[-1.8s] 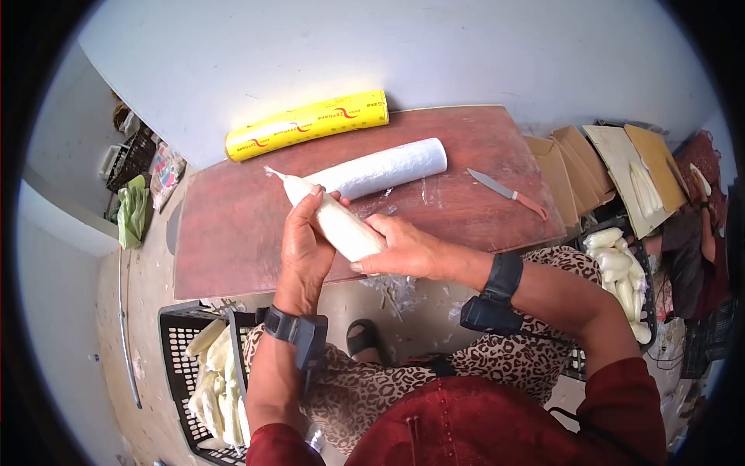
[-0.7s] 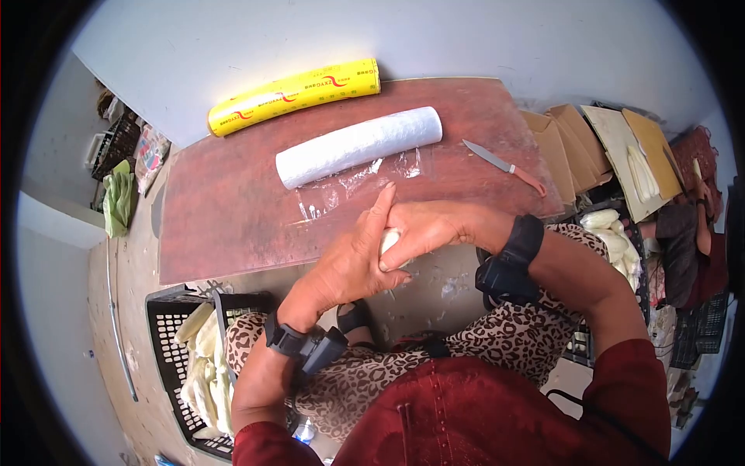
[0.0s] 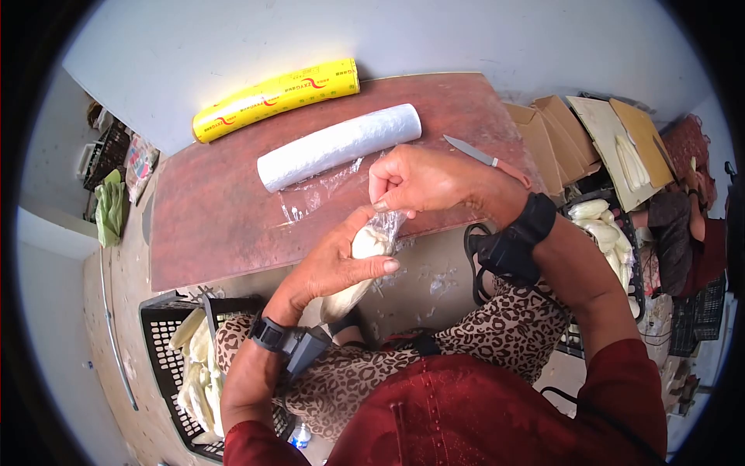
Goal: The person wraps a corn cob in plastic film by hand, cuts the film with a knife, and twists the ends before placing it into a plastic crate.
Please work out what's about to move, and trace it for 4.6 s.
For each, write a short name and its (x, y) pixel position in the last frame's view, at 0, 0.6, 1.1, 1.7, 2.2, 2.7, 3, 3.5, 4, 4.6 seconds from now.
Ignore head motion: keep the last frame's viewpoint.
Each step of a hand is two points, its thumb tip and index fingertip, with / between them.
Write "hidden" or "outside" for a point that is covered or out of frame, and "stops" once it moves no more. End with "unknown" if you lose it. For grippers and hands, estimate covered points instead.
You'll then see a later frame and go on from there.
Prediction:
pale corn cob wrapped in clear plastic film: (356, 270) (347, 272) (342, 269) (340, 262) (339, 260) (339, 270) (343, 272) (347, 259) stops
left hand: (398, 266)/(394, 219) (391, 267)/(380, 237) (384, 253)/(368, 231) (380, 246)/(354, 223) (381, 237)/(359, 211) (378, 242)/(375, 221) (379, 243)/(379, 224) (352, 217)/(365, 197) (361, 229)/(370, 211) (364, 226)/(372, 207)
right hand: (380, 209)/(384, 207) (385, 214)/(376, 188) (391, 173)/(385, 167) (375, 207)/(384, 198) (375, 178)/(376, 175) (404, 223)/(352, 157) (383, 195)/(370, 192) (368, 168)/(366, 171) (377, 120)/(376, 109) (368, 184)/(372, 187)

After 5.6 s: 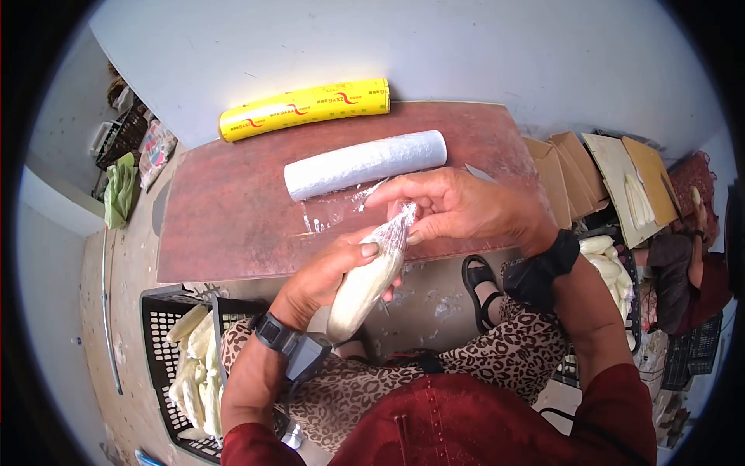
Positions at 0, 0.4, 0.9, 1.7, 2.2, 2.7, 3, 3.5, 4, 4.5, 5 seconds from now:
pale corn cob wrapped in clear plastic film: (364, 280) (387, 265) (381, 252) (388, 241) (394, 245) (395, 237) (405, 252) (384, 253) (390, 247) (405, 247) (390, 255)
left hand: (374, 243)/(404, 244) (377, 241)/(406, 224) (390, 254)/(391, 201) (380, 235)/(390, 194) (405, 262)/(401, 210) (378, 218)/(382, 199) (394, 242)/(402, 202) (403, 245)/(394, 203) (357, 201)/(391, 197) (388, 241)/(392, 213) (400, 261)/(398, 204)
right hand: (409, 240)/(371, 210) (405, 203)/(406, 206) (399, 191)/(406, 195) (397, 171)/(401, 178) (391, 184)/(396, 190) (399, 173)/(401, 179) (396, 184)/(397, 188) (401, 184)/(402, 187) (392, 174)/(395, 180) (392, 187)/(392, 189) (388, 195)/(391, 199)

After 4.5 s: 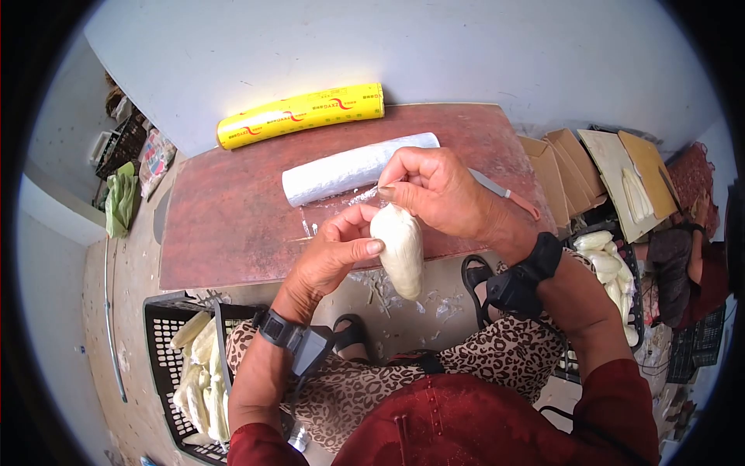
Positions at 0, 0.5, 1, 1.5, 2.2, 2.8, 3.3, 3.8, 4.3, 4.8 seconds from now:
pale corn cob wrapped in clear plastic film: (399, 248) (385, 257) (385, 243) (388, 250) (385, 250) (374, 253) (381, 244) (392, 259) (387, 242) (386, 246)
left hand: (382, 243)/(386, 216) (395, 262)/(393, 207) (363, 218)/(380, 197) (384, 245)/(388, 202) (371, 235)/(385, 205) (390, 250)/(390, 210) (368, 216)/(388, 200) (390, 255)/(400, 216) (377, 229)/(389, 198) (393, 247)/(394, 207)
right hand: (384, 190)/(384, 193) (381, 198)/(384, 202) (383, 181)/(386, 183) (377, 197)/(379, 200) (378, 185)/(379, 186) (387, 166)/(389, 172) (385, 167)/(387, 171) (378, 187)/(380, 190) (384, 178)/(385, 182) (378, 188)/(379, 189)

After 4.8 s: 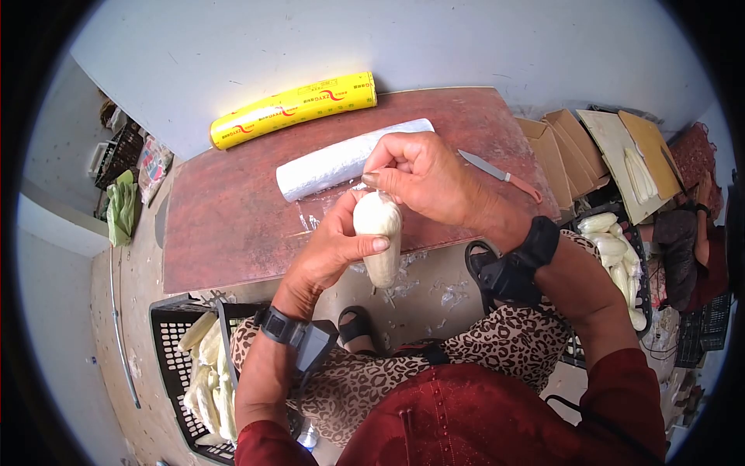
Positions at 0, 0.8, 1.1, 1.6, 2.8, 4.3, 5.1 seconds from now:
pale corn cob wrapped in clear plastic film: (380, 236) (383, 246) (370, 243) (383, 243) (364, 260) (358, 256) (363, 260)
left hand: (386, 237)/(387, 196) (384, 242)/(391, 201) (387, 238)/(387, 205) (366, 219)/(392, 202) (350, 220)/(392, 215) (344, 218)/(386, 205) (359, 226)/(391, 219)
right hand: (367, 177)/(369, 178) (368, 172)/(371, 175) (371, 172)/(374, 175) (378, 168)/(383, 171) (378, 182)/(373, 184) (388, 199)/(373, 198) (383, 179)/(378, 178)

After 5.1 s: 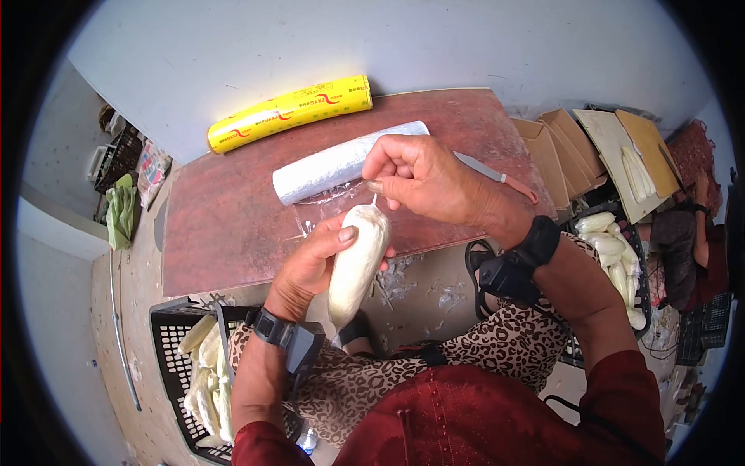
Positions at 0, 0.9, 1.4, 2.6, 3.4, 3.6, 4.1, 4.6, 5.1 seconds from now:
pale corn cob wrapped in clear plastic film: (356, 263) (360, 266) (359, 262) (358, 258) (363, 261) (361, 265) (351, 255) (324, 232) (318, 229)
left hand: (352, 229)/(385, 222) (366, 244)/(389, 235) (355, 233)/(384, 224) (367, 229)/(382, 224) (371, 232)/(388, 234) (359, 223)/(384, 236) (334, 207)/(372, 220) (277, 187)/(318, 180) (261, 189)/(300, 177)
right hand: (375, 182)/(370, 182) (383, 193)/(373, 190) (378, 196)/(366, 195) (372, 206)/(371, 203) (370, 211)/(370, 210) (369, 216)/(367, 216) (368, 211)/(362, 208) (354, 224)/(355, 209) (350, 268)/(345, 239)

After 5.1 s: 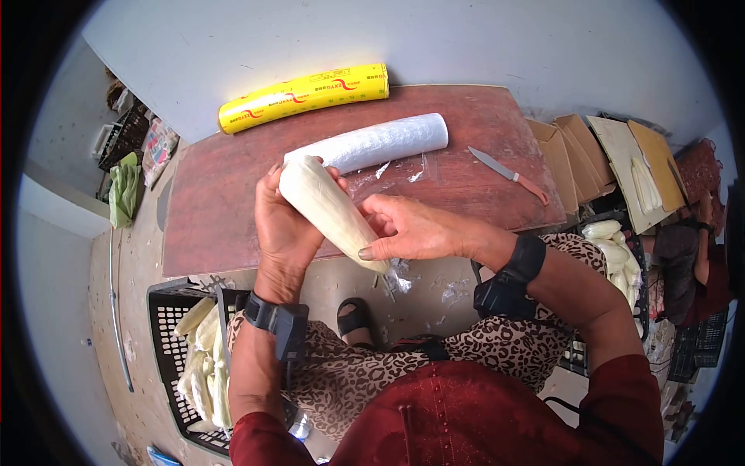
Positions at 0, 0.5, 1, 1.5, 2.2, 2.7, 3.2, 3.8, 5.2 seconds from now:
pale corn cob wrapped in clear plastic film: (332, 213) (340, 216) (351, 226) (361, 231) (380, 240) (390, 259) (364, 200) (357, 181) (358, 200)
left hand: (275, 168)/(317, 159) (287, 171)/(331, 160) (312, 177)/(341, 178) (327, 175)/(349, 189) (388, 267)/(363, 218) (382, 282)/(375, 239) (364, 231)/(335, 199) (352, 214)/(324, 180) (360, 219)/(361, 206)
right hand: (363, 256)/(358, 226) (364, 266)/(360, 233) (379, 272)/(373, 242) (389, 271)/(386, 242) (410, 271)/(406, 246) (410, 273)/(398, 253) (397, 103)/(401, 107) (407, 136)/(413, 130) (434, 95)/(428, 95)

